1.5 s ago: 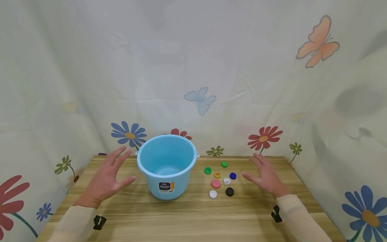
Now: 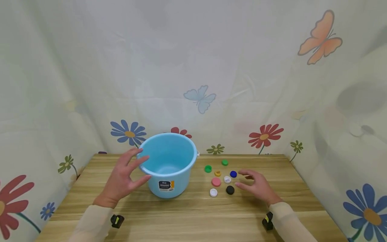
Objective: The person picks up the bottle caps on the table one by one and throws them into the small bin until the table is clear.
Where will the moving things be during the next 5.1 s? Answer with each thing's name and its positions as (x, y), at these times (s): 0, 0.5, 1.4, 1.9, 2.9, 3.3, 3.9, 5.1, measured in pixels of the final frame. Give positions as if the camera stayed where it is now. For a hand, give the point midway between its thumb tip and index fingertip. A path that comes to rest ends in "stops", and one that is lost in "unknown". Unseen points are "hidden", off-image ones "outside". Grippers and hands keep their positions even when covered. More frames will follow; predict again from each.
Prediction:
right hand: (232, 176) (231, 176) (230, 177) (229, 177) (224, 186) stops

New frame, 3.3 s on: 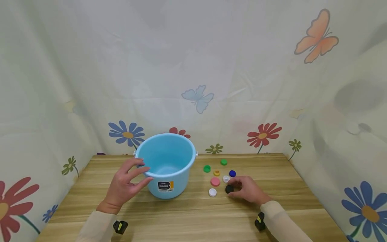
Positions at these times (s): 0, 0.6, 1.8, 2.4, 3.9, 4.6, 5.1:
black bottle cap: (229, 189) (229, 189) (229, 187) (228, 181) (223, 166) (219, 160) (216, 157)
right hand: (223, 187) (222, 187) (222, 185) (222, 179) (217, 165) (213, 160) (211, 156)

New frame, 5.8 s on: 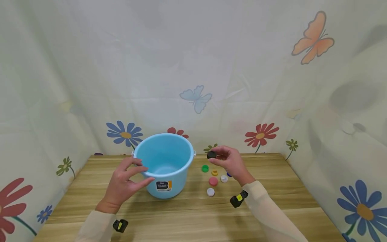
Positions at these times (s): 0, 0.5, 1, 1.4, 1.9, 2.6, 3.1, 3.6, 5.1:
black bottle cap: (212, 155) (209, 154) (205, 151) (201, 150) (195, 148) (189, 148) (187, 148) (186, 147) (183, 146)
right hand: (206, 155) (204, 153) (200, 150) (196, 149) (190, 147) (185, 147) (183, 146) (181, 146) (179, 145)

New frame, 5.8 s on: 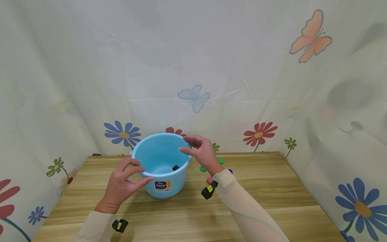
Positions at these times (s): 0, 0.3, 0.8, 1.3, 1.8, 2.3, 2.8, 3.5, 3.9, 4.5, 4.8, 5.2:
right hand: (179, 142) (180, 143) (183, 143) (189, 144) (197, 144) (207, 145) (212, 148) (221, 153) (223, 156) (226, 159) (226, 160) (227, 163)

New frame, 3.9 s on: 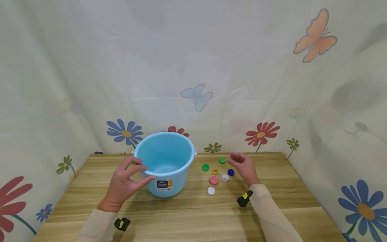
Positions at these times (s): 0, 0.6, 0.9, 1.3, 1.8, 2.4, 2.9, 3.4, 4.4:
right hand: (224, 156) (228, 159) (228, 160) (228, 163) (226, 167) stops

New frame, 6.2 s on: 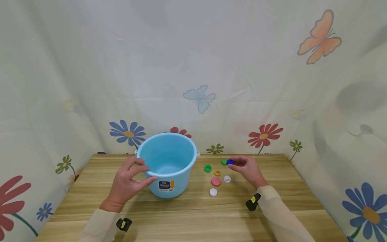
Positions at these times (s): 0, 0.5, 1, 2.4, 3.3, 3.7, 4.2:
blue bottle cap: (230, 163) (227, 160) (224, 160) (212, 155) (202, 152) (197, 152) (193, 151)
right hand: (224, 161) (221, 159) (218, 158) (206, 154) (197, 151) (193, 151) (189, 150)

